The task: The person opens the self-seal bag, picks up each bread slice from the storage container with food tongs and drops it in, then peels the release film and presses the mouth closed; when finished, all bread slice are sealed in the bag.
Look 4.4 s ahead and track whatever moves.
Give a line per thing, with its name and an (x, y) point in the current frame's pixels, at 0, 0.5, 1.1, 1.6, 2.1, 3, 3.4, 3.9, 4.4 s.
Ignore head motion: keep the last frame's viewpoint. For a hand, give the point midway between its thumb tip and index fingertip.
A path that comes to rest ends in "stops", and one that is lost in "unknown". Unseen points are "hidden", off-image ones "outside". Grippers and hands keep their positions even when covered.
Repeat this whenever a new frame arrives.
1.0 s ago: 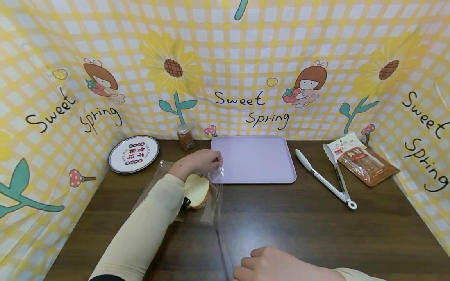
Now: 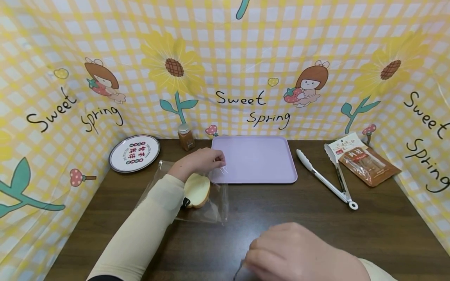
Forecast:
clear self-seal bag with bread slices: (193, 193) (192, 192) (192, 192) (191, 192) (191, 192) (191, 190) (188, 189) (193, 189) (222, 171)
thin clear release film strip: (238, 271) (259, 234) (268, 228) stops
left hand: (217, 165) (215, 165) (211, 165) (205, 164) (208, 167) (204, 164) (199, 161) (189, 149) (183, 138)
right hand: (240, 260) (271, 200) (283, 190) (242, 208) (203, 237) (202, 213) (203, 211) (217, 190) (251, 155)

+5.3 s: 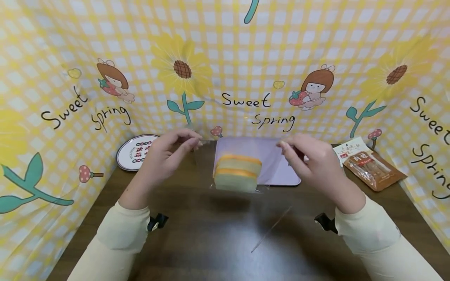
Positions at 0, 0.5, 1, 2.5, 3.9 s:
clear self-seal bag with bread slices: (237, 167) (238, 184) (234, 188) (232, 185) (232, 190)
left hand: (190, 141) (197, 155) (194, 165) (187, 161) (186, 163)
right hand: (273, 146) (266, 163) (262, 166) (267, 161) (268, 168)

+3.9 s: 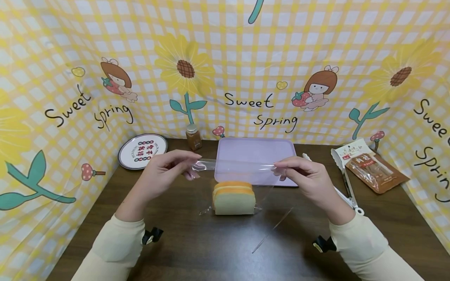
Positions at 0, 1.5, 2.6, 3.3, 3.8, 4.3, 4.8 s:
clear self-seal bag with bread slices: (234, 190) (235, 193) (236, 194) (237, 195) (238, 197) (236, 200) (237, 200)
left hand: (188, 162) (193, 168) (191, 171) (190, 174) stops
right hand: (271, 169) (265, 173) (265, 178) (268, 177) (225, 176) (202, 177) (206, 178)

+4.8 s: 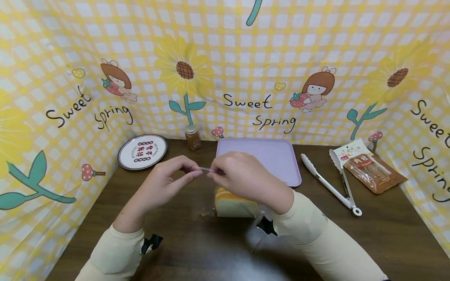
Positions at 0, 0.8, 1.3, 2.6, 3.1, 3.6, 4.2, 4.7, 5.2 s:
clear self-seal bag with bread slices: (235, 200) (231, 195) (230, 195) (217, 198) (201, 215) (191, 211) (185, 207) (185, 205) (183, 203)
left hand: (192, 175) (188, 173) (186, 173) (166, 175) (145, 186) (141, 177) (142, 169) (150, 171) (148, 174)
right hand: (204, 177) (226, 180) (235, 181) (247, 187) (234, 201) (214, 185) (204, 174) stops

